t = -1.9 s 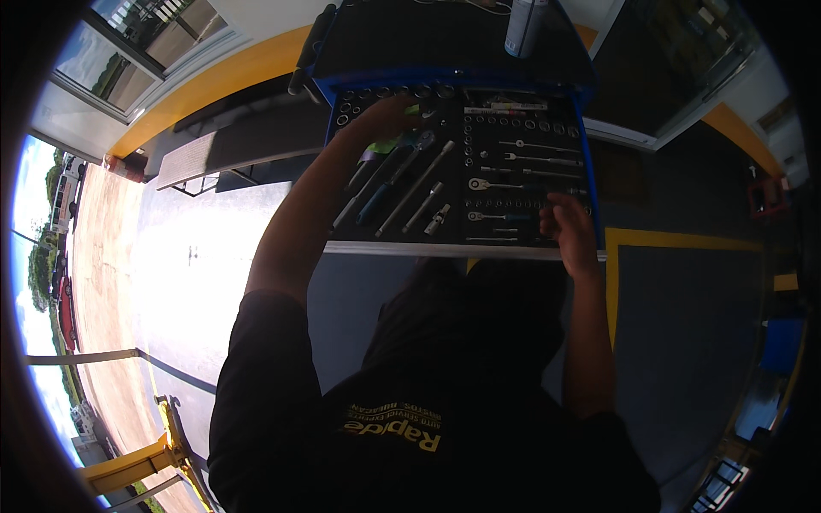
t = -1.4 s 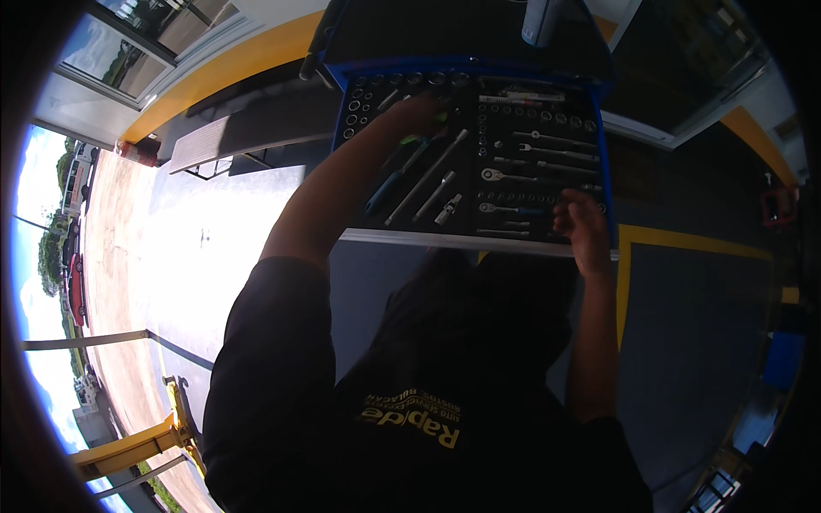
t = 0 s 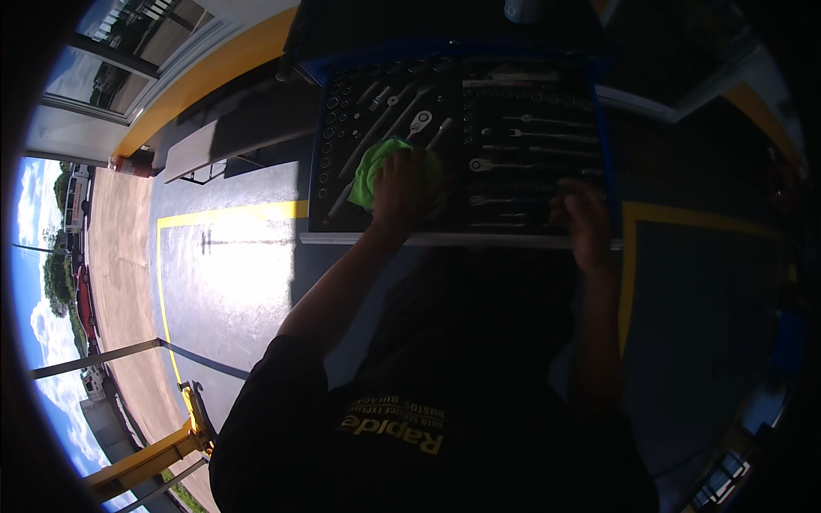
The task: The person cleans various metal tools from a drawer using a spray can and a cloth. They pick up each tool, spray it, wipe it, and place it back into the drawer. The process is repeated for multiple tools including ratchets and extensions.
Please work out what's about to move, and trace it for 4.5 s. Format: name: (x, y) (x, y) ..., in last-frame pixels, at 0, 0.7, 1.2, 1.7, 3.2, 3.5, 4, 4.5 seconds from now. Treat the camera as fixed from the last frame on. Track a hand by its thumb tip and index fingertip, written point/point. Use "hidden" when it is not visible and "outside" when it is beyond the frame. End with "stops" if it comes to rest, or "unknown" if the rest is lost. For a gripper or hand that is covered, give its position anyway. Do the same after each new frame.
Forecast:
green and purple cloth: (376, 171) (373, 172) (431, 151) (422, 102) (382, 183) (388, 190) (452, 190) (420, 192)
long metal socket extension bar: (434, 140) (434, 140) (434, 140) (434, 140) (369, 169) (358, 178) (336, 165) (273, 149)
left hand: (438, 176)/(416, 151) (431, 167)/(411, 149) (436, 122)/(428, 105) (450, 131)/(462, 106) (397, 181)/(384, 170) (401, 173)/(395, 170) (440, 127)/(465, 100) (428, 123)/(443, 134)
right hand: (571, 197)/(562, 184) (564, 194)/(556, 182) (564, 198)/(557, 186) (562, 198)/(554, 186) (560, 195)/(553, 183) (561, 184)/(549, 172) (462, 191)/(456, 130) (569, 223)/(545, 184)

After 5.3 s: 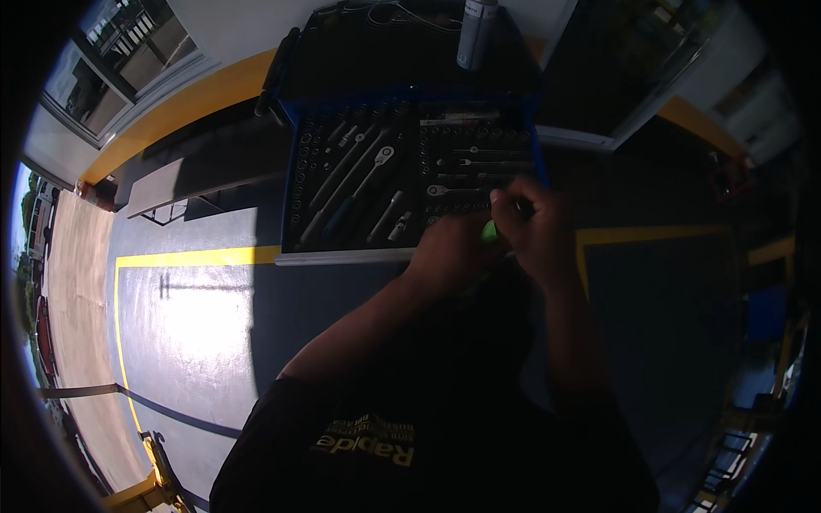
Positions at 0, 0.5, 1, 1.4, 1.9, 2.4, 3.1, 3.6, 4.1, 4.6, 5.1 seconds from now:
green and purple cloth: (489, 232) (413, 317) (394, 326) (434, 324) (492, 266) (336, 282) (428, 265) (440, 285) (434, 259) (399, 284) (419, 287)
long metal socket extension bar: (508, 218) (494, 251) (493, 243) (499, 252) (514, 257) (596, 230) (562, 219) (533, 227) (509, 210) (502, 224) (518, 222)
left hand: (501, 248)/(487, 232) (457, 299)/(442, 278) (424, 245)/(437, 272) (486, 302)/(475, 276) (482, 279)/(479, 258) (296, 235)/(351, 223) (439, 282)/(446, 227) (446, 279)/(465, 263) (440, 248)/(432, 227) (437, 274)/(424, 244) (441, 303)/(439, 257)
right hand: (499, 193)/(507, 207) (543, 182)/(544, 201) (570, 186)/(557, 194) (532, 191)/(533, 198) (520, 233)/(524, 237) (698, 184)/(684, 187) (626, 184)/(618, 196) (616, 149)/(602, 170) (579, 161)/(571, 177) (588, 152)/(576, 168) (588, 161)/(580, 177)

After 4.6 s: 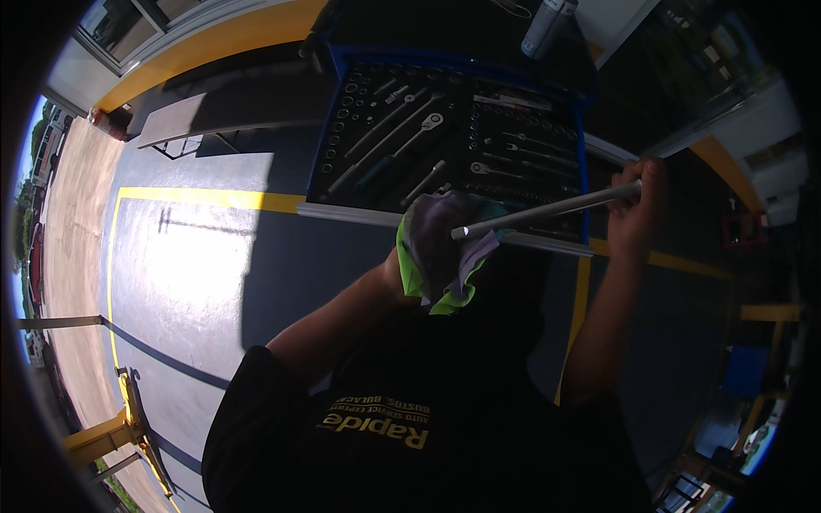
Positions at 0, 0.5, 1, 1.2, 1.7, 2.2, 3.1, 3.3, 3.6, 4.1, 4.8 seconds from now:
green and purple cloth: (443, 250) (462, 257) (442, 215) (431, 223) (443, 243) (418, 238) (443, 226) (463, 214) (461, 234) (469, 243) (461, 265)
long metal socket extension bar: (549, 210) (561, 212) (538, 194) (536, 205) (560, 205) (526, 221) (532, 196) (537, 195) (550, 201) (551, 193) (565, 229)
left hand: (484, 246)/(481, 212) (481, 279)/(491, 229) (442, 187)/(450, 187) (443, 200)/(452, 204) (464, 222)/(472, 200) (431, 206)/(447, 216) (450, 194)/(447, 191) (464, 184)/(461, 177) (465, 197)/(482, 209) (484, 211)/(480, 192) (481, 240)/(486, 230)
right hand: (655, 161)/(639, 172) (647, 169)/(637, 182) (642, 174)/(624, 179) (653, 181)/(635, 181) (683, 199)/(666, 179) (634, 239)/(633, 227) (638, 200)/(620, 192) (637, 173)/(619, 192) (671, 162)/(651, 178) (667, 157)/(657, 175) (702, 192)/(678, 204)

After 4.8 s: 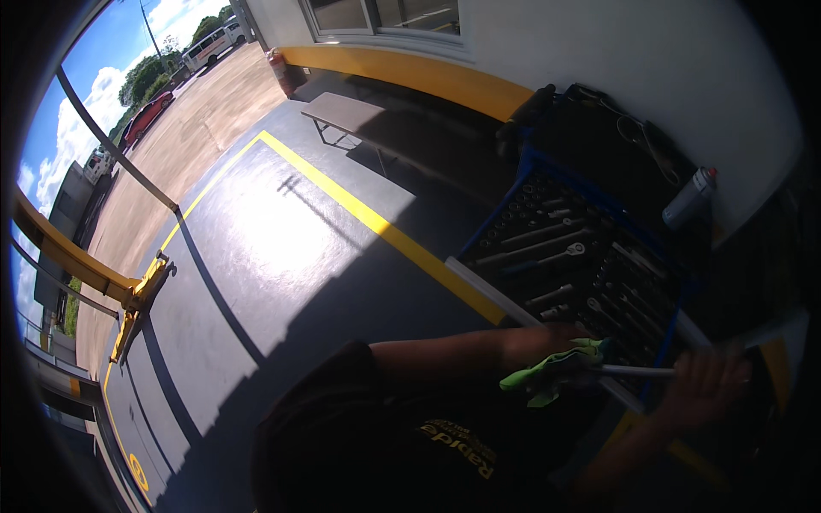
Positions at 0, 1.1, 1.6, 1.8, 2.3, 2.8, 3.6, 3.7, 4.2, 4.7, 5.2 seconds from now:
green and purple cloth: (558, 371) (554, 353) (561, 267) (588, 279) (585, 310) (552, 303) stops
long metal socket extension bar: (645, 372) (653, 312) (623, 305) (605, 306) (598, 332) (590, 354) (604, 381) (612, 386) (612, 384) (607, 378) (620, 373)
left hand: (584, 358)/(587, 353) (572, 351)/(577, 342) (556, 235)/(570, 231) (600, 270)/(611, 255) (599, 329)/(616, 291) (573, 308)/(587, 294) (546, 257)/(590, 288) (547, 257)/(593, 291) (541, 251)/(590, 287) stops
right hand: (743, 370)/(724, 376) (643, 310)/(631, 305) (603, 327)/(595, 330) (587, 335)/(586, 334) (567, 345)/(577, 330) (585, 359)/(589, 349) (600, 359)/(602, 351) (602, 359)/(603, 350) (610, 358)/(602, 347) (612, 354)/(608, 342) (619, 354)/(613, 342)

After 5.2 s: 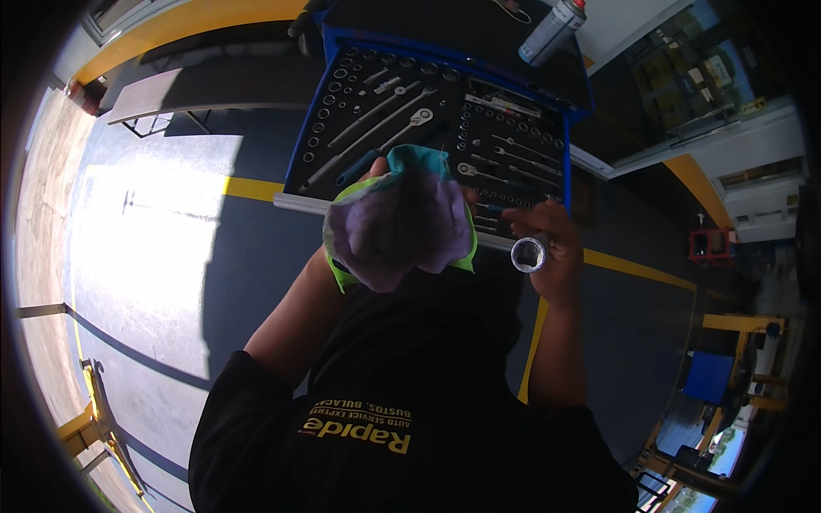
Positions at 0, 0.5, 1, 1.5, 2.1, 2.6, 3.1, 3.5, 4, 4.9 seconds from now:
green and purple cloth: (400, 221) (402, 222) (404, 218) (392, 200) (401, 175) (419, 177) (440, 161) (440, 162) (436, 164) (430, 171)
long metal socket extension bar: (532, 251) (530, 238) (521, 229) (457, 158) (432, 125) (439, 132) (450, 121) stops
spray can with red nozzle: (552, 32) (552, 32) (552, 32) (552, 32) (549, 35) (656, 116) (467, 215) (455, 216) (453, 218) (492, 229)
left hand: (356, 151)/(447, 173) (354, 156)/(442, 178) (378, 181)/(437, 185) (408, 194)/(415, 183) (404, 157)/(426, 161) (432, 156)/(441, 157) (456, 148)/(465, 149) (430, 137)/(456, 146) (423, 139)/(448, 144) (432, 153)/(452, 156)
right hand: (521, 229)/(508, 218) (520, 229)/(511, 215) (514, 226)/(502, 208) (467, 151)/(453, 149) (563, 11)/(607, 14) (676, 93)/(709, 89) (461, 222)/(466, 171) (448, 224)/(453, 175) (449, 226)/(453, 178) (461, 234)/(480, 182)

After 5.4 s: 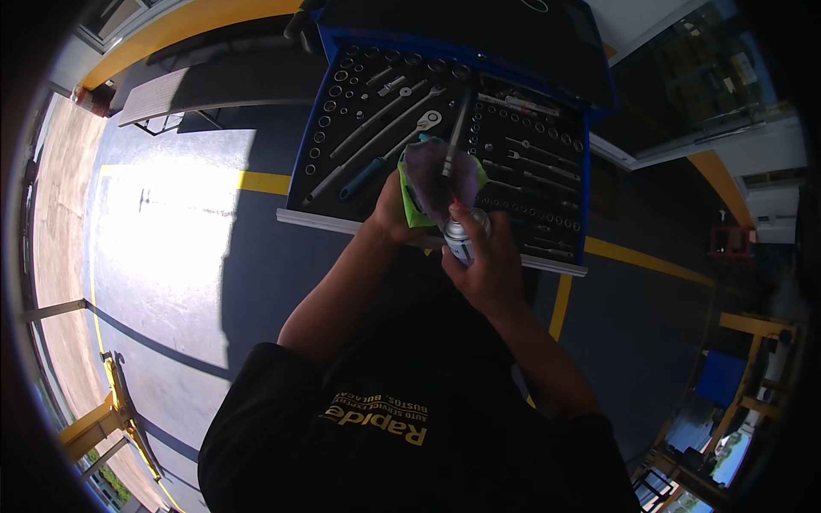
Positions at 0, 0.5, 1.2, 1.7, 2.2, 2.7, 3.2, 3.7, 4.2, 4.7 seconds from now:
green and purple cloth: (440, 182) (442, 181) (433, 187) (400, 191) (453, 216) (447, 253) (414, 252) (237, 312) (289, 266) (480, 273)
long metal socket extension bar: (457, 131) (459, 131) (450, 131) (448, 106) (592, 179) (609, 219) (590, 224) (561, 224) (572, 234) (561, 236)
spray can with red nozzle: (464, 239) (464, 238) (609, 76) (595, 43) (587, 44) stops
left hand: (441, 167)/(466, 165) (432, 159)/(465, 163) (427, 162)/(453, 162) (390, 177)/(428, 177) (484, 219)/(495, 201) (452, 233)/(485, 214) (393, 227)/(447, 215) (229, 293)/(228, 286) (269, 233)/(279, 219) (484, 266)/(499, 245)
right hand: (454, 250)/(457, 209) (454, 249)/(457, 207) (592, 60)/(653, 25) (605, 31)/(643, 20) (611, 167)/(582, 172) (665, 203)/(641, 214) (645, 207)/(625, 218) (621, 188)/(602, 205) (630, 202)/(612, 217) (607, 208)/(591, 216)

